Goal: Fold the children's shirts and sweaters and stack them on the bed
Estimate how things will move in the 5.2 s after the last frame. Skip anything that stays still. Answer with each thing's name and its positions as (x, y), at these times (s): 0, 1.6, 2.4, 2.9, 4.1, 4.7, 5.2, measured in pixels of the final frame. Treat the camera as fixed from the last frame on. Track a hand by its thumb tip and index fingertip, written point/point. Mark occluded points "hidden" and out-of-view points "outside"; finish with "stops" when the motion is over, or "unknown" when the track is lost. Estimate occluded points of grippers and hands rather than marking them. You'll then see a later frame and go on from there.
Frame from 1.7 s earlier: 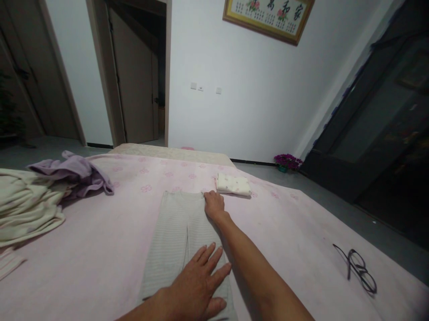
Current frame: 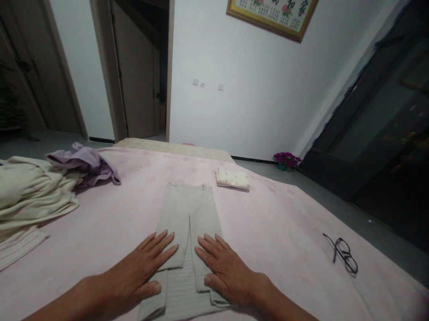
light grey ribbed sweater: (189, 245) (189, 212) (188, 212) (187, 211) (181, 241) (184, 209) (187, 209)
right hand: (206, 284)/(197, 253) (214, 208)/(212, 207) (206, 216)/(207, 202) (216, 233)/(203, 220) (212, 247)/(206, 230) (208, 205)/(212, 199) (197, 197)/(195, 185)

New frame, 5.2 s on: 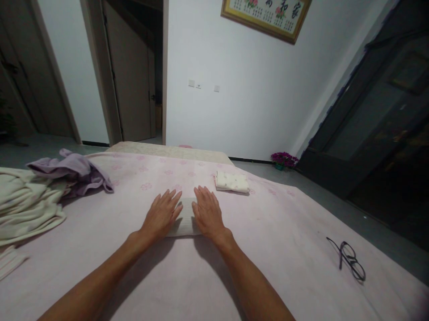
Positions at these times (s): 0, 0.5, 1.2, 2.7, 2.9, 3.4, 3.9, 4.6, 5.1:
light grey ribbed sweater: (186, 218) (182, 219) (181, 221) hidden (237, 177) stops
left hand: (179, 208)/(180, 195) (171, 217)/(171, 205) (163, 215)/(158, 209) (162, 215)/(160, 204) (162, 215)/(161, 205) (162, 215)/(162, 206) (162, 215)/(165, 206) (98, 180)/(94, 167) (61, 167)/(57, 171)
right hand: (195, 205)/(193, 191) (197, 215)/(198, 203) (206, 234)/(202, 233) unknown

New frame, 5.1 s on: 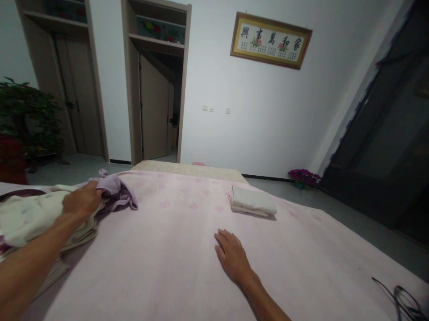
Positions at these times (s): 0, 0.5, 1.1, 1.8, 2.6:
lilac ribbed sweater: (113, 190) (174, 230) (175, 239) (193, 264) (185, 258)
left hand: (105, 186)/(100, 189) (177, 264)/(189, 250) (162, 246)/(173, 240) (185, 280)/(197, 262) outside/(237, 293)
right hand: (219, 247)/(215, 236) (226, 244)/(219, 236) (220, 251)/(214, 249) (223, 247)/(218, 239) (238, 234)/(219, 234)

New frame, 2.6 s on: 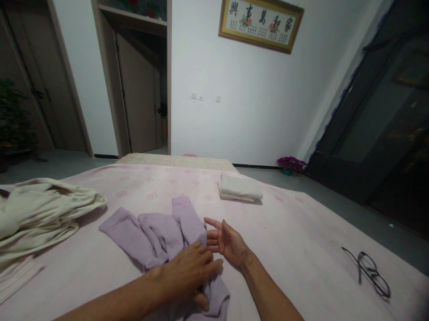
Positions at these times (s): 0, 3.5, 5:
lilac ribbed sweater: (173, 245) (189, 252) (192, 267)
left hand: (210, 308)/(220, 272) (183, 222)/(181, 210) (182, 223)/(181, 210)

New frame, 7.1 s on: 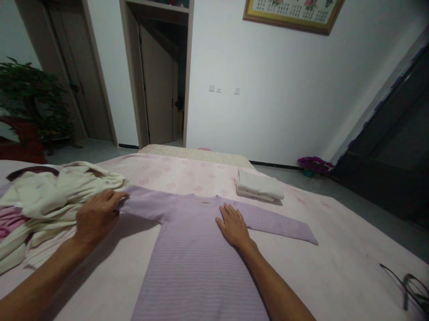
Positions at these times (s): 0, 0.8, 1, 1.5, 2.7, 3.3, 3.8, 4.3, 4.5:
lilac ribbed sweater: (198, 251) (199, 247) (200, 243) (199, 234) (200, 247) (195, 251) (196, 246) stops
left hand: (119, 208)/(129, 199) (167, 199)/(165, 198) (167, 196)/(163, 199) (176, 191)/(177, 187) (188, 306)/(197, 265) (173, 252)/(180, 244) (120, 200)/(125, 192) unknown
right hand: (217, 219)/(221, 208) (230, 202)/(228, 200) (230, 199)/(232, 199) (227, 196)/(227, 193) (196, 260)/(202, 237) (214, 244)/(220, 227) stops

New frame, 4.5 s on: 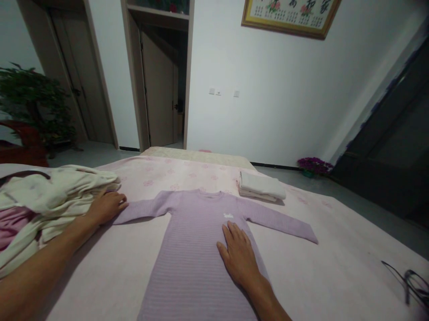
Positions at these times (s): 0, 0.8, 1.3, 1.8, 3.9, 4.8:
left hand: (127, 202)/(124, 202) (179, 205)/(181, 199) (146, 204)/(149, 196) (147, 200)/(147, 194) (109, 200)/(109, 202) (189, 227)/(190, 224)

